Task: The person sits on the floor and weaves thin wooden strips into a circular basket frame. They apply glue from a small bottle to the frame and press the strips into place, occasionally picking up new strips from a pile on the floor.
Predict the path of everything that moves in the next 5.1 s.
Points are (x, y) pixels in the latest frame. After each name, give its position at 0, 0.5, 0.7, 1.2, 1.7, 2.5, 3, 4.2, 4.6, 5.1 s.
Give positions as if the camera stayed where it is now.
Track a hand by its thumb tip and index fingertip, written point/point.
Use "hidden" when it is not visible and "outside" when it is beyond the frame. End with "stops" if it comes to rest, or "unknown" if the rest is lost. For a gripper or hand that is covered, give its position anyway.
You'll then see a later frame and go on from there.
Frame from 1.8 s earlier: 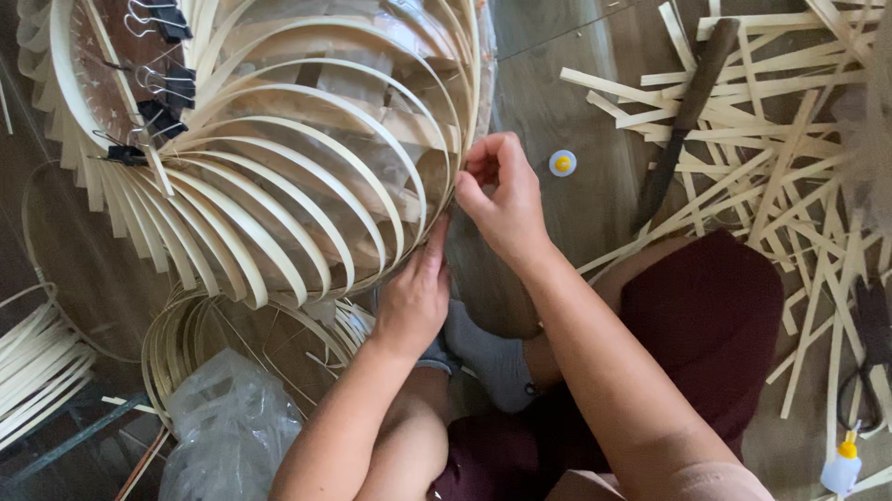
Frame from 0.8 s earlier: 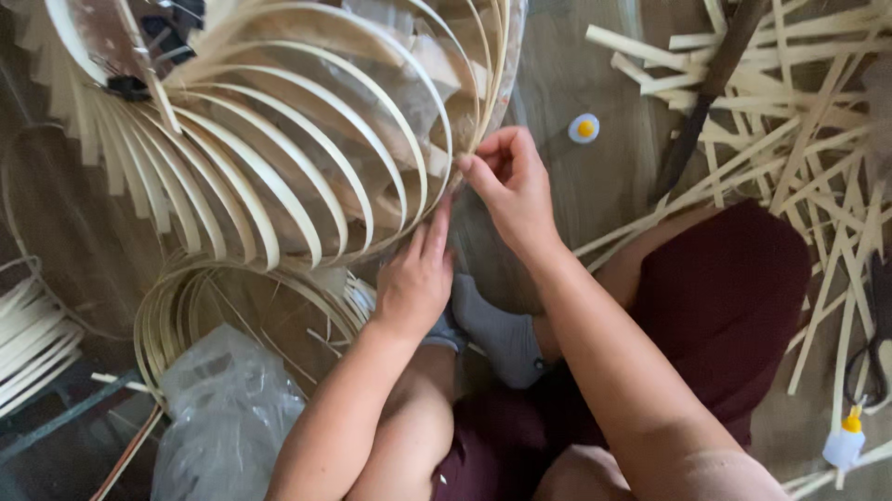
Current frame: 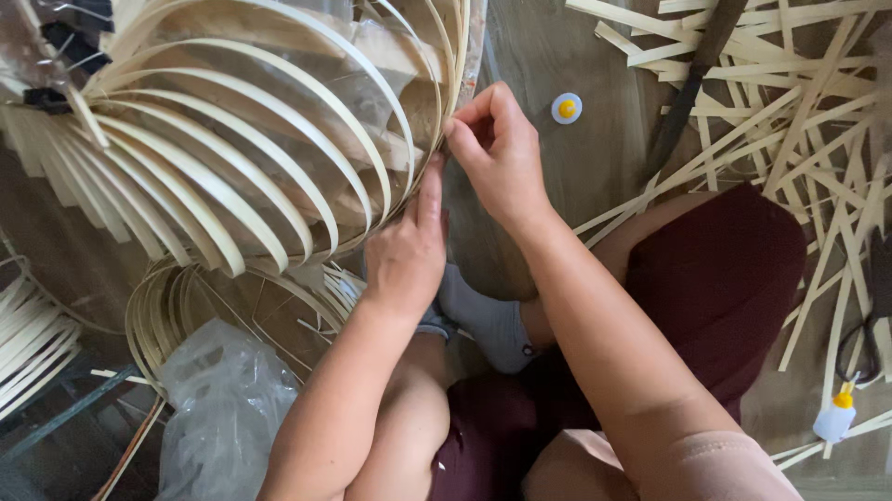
small glue bottle with yellow cap: (566, 109) (566, 109) (566, 109) (566, 109) (566, 109) (566, 109) (574, 99) (496, 94) (488, 97) (558, 113)
left hand: (438, 213)/(430, 158) (451, 217)/(429, 149) (450, 215)/(430, 148) (447, 206)/(430, 149) (447, 207)/(431, 148) (453, 213)/(430, 148) (452, 208)/(433, 142) (445, 211)/(426, 142) (449, 202)/(429, 135) (449, 208)/(424, 145)
right hand: (451, 123)/(468, 125) (456, 138)/(470, 128) (460, 119)/(473, 111) (457, 87)/(469, 94) (448, 102)/(463, 112) (537, 151)/(562, 138) (547, 120)/(584, 77) (442, 111)/(469, 87) (437, 112)/(464, 81) (504, 138)/(539, 103)

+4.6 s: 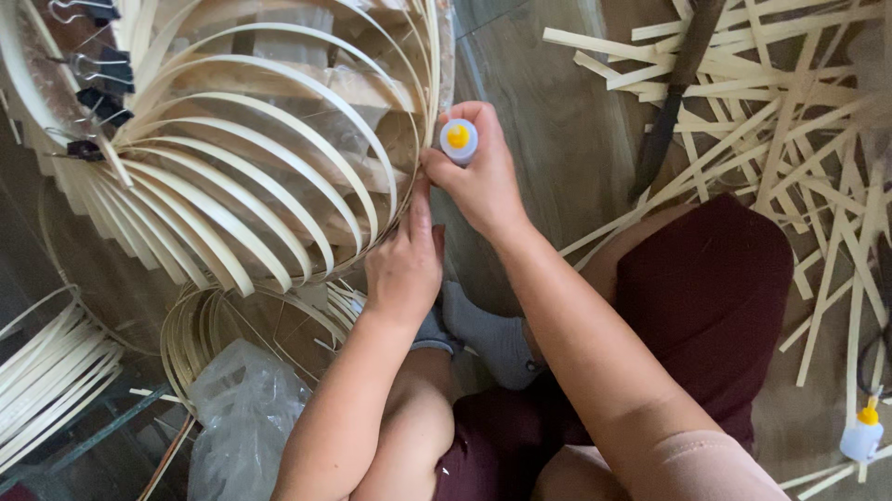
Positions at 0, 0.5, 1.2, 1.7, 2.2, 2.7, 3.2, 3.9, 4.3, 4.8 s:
small glue bottle with yellow cap: (459, 138) (521, 146) (578, 90) (579, 74) (586, 41) (576, 47) (559, 115) (590, 82) outside outside
right hand: (426, 144)/(449, 115) (490, 165)/(522, 130) (530, 101)/(561, 73) (525, 86)/(556, 61) (543, 45)/(570, 40) (546, 54)/(566, 43) (528, 117)/(545, 105) (555, 96)/(568, 83) outside outside

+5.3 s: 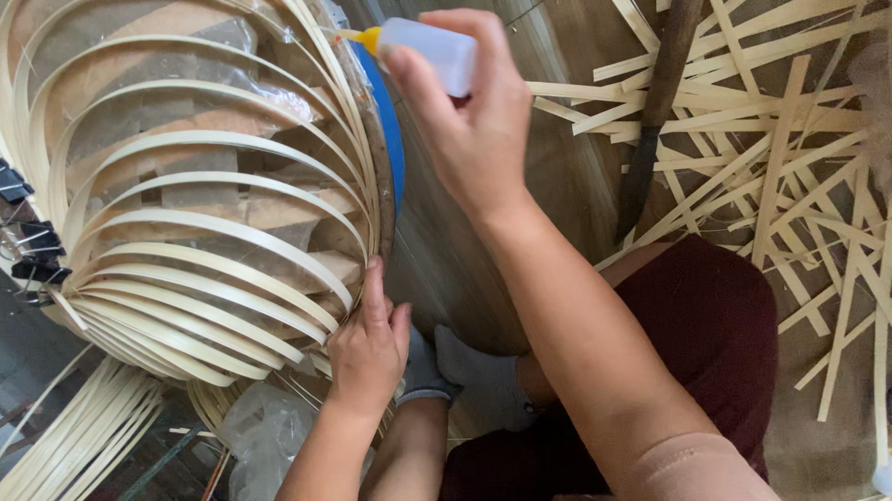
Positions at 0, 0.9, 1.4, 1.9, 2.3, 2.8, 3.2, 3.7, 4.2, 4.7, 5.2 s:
small glue bottle with yellow cap: (422, 54) (468, 250) (469, 246) (478, 242) (507, 253) (484, 270) (456, 279) (458, 278) (508, 199) (509, 206) (515, 189)
left hand: (405, 308)/(366, 263) (400, 301)/(359, 256) (399, 300)/(357, 256) (398, 300)/(355, 258) (402, 305)/(357, 254) (383, 340)/(351, 299) (342, 347)/(322, 315) (342, 348)/(325, 320) (364, 351)/(331, 318) (364, 337)/(332, 304) (373, 343)/(341, 314)
right hand: (402, 55)/(431, 25) (444, 262)/(463, 234) (442, 260)/(465, 231) (454, 257)/(473, 227) (487, 272)/(502, 238) (464, 292)/(475, 254) (435, 302)/(448, 265) (437, 303)/(451, 266) (476, 231)/(486, 195) (474, 239)/(484, 207) (502, 219)/(515, 185)

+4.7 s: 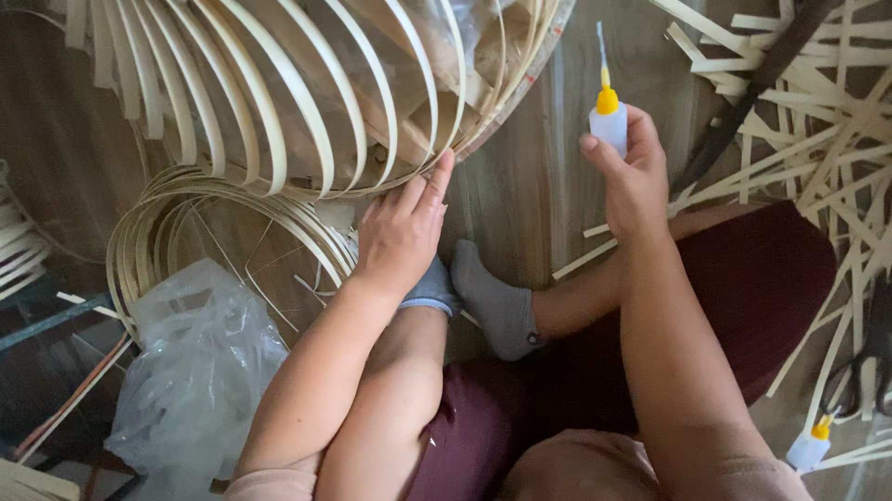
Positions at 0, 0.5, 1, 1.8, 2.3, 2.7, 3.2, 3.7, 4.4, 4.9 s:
left hand: (442, 208)/(446, 150) (457, 213)/(463, 157) (501, 168)/(515, 97) (491, 172)/(506, 101) (483, 155)/(506, 88) (500, 164)/(508, 90) (492, 169)/(507, 90) (496, 157)/(519, 83) (499, 164)/(510, 82) (494, 162)/(505, 82)
right hand: (586, 139)/(603, 112) (582, 146)/(613, 113) (539, 70)/(552, 67) (527, 71)/(541, 74) (528, 57)/(542, 67) (521, 64)/(532, 76) (550, 21)/(555, 37) (549, 14)/(558, 28) (542, 20)/(551, 27) (539, 19)/(548, 28)

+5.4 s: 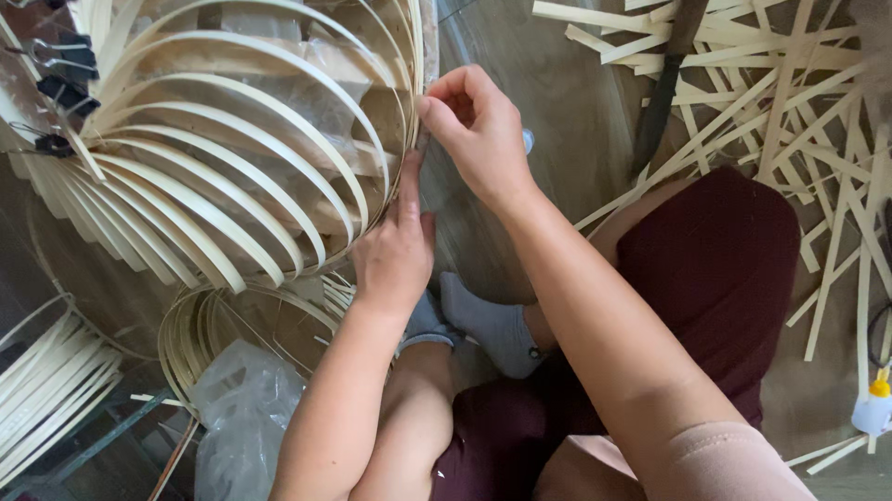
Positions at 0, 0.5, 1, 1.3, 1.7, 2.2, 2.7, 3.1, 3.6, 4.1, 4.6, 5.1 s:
left hand: (430, 218)/(403, 155) (426, 210)/(403, 152) (428, 215)/(401, 153) (431, 216)/(405, 155) (426, 219)/(408, 162) (414, 225)/(408, 174) (418, 228)/(401, 181) (418, 239)/(404, 191) (405, 261)/(390, 216) (397, 302)/(394, 266) (391, 287)/(386, 251) (388, 282)/(390, 260)
right hand: (424, 105)/(433, 103) (419, 124)/(432, 128) (440, 142)/(444, 141) (434, 142)/(437, 139) (419, 127)/(430, 130) (421, 139)/(433, 140) (418, 142)/(433, 150) (430, 169)/(440, 177) (414, 184)/(433, 192) (443, 161)/(443, 152) (435, 89)/(439, 89) (433, 80)/(436, 82)

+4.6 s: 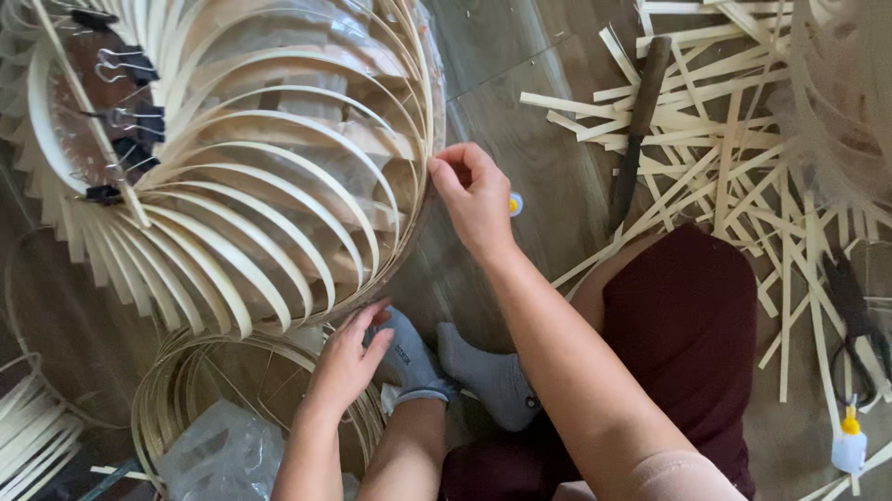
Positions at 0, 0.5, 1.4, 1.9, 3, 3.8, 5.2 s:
round basket frame of curved wooden strips on a mold: (230, 150) (230, 150) (230, 150) (246, 167) (235, 144) (239, 138) (242, 159)
left hand: (390, 334)/(384, 300) (384, 331)/(385, 311) (286, 340)/(287, 326) (367, 330)/(376, 308) (437, 258)/(412, 196) (431, 235)/(423, 180) (437, 255)/(412, 198)
right hand: (436, 161)/(438, 161) (434, 154)/(436, 156) (428, 206)/(441, 169) (438, 169)/(453, 111) (439, 195)/(446, 186) (425, 141)/(437, 145) (491, 211)/(505, 184)

